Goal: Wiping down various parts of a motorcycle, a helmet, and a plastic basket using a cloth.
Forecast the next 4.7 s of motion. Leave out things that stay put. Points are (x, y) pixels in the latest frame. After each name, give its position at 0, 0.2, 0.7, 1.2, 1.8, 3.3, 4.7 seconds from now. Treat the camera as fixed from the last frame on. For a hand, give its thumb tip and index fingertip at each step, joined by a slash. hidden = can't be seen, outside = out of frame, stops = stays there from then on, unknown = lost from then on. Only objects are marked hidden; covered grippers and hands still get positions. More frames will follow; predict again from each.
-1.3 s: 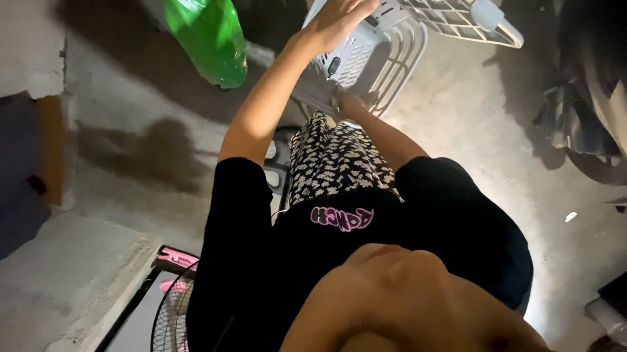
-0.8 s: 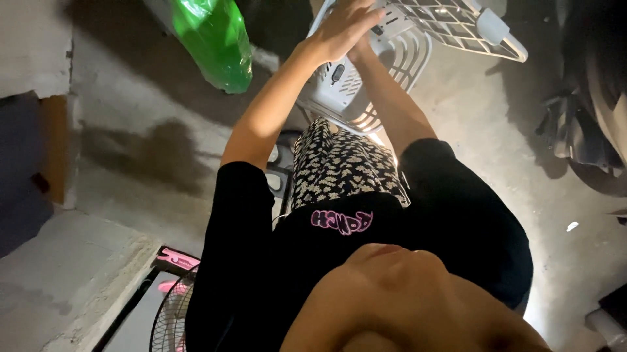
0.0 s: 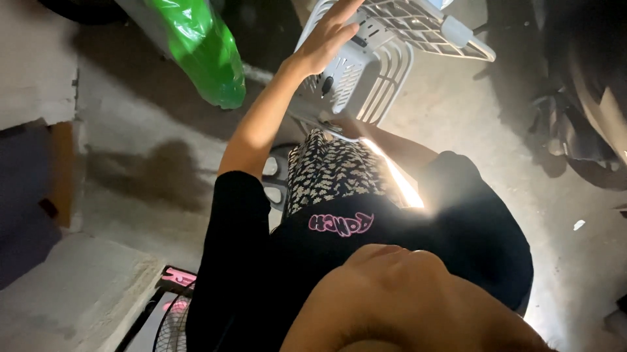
white cleaning cloth: (331, 124) (297, 112) (310, 116) (361, 75) (333, 109) (391, 65) (350, 44)
gray plastic lattice basket lid: (426, 26) (426, 26) (426, 26) (426, 26) (426, 26) (426, 26) (360, 91)
left hand: (354, 29)/outside (353, 24)/outside (347, 22)/(351, 13) (344, 27)/(341, 27) (351, 26)/(350, 9) (353, 31)/outside (315, 123)/(298, 95)
right hand: (325, 131)/(319, 122) (299, 118)/(291, 103) (313, 120)/(305, 114) (350, 78)/(351, 83) (331, 101)/(327, 98) (377, 60)/(393, 46) (334, 78)/(343, 40)

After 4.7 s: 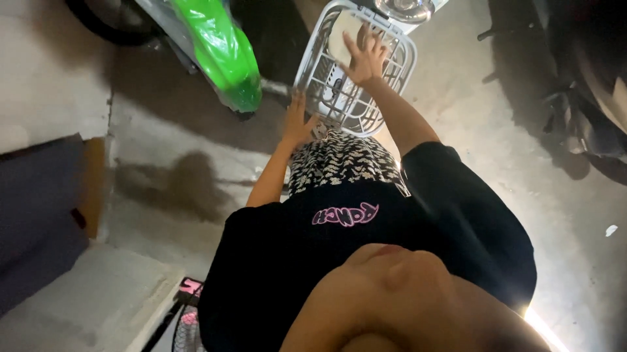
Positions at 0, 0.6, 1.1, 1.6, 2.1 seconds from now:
white cleaning cloth: (347, 37) (416, 42) outside outside (417, 51)
left hand: (319, 114)/(302, 89) (322, 103)/(306, 76) (371, 45)/(347, 19) (370, 43)/(347, 22) (383, 25)/outside
right hand: (334, 69)/(341, 34) (414, 58)/(417, 30) (348, 13)/outside (378, 16)/outside (422, 56)/(412, 37)

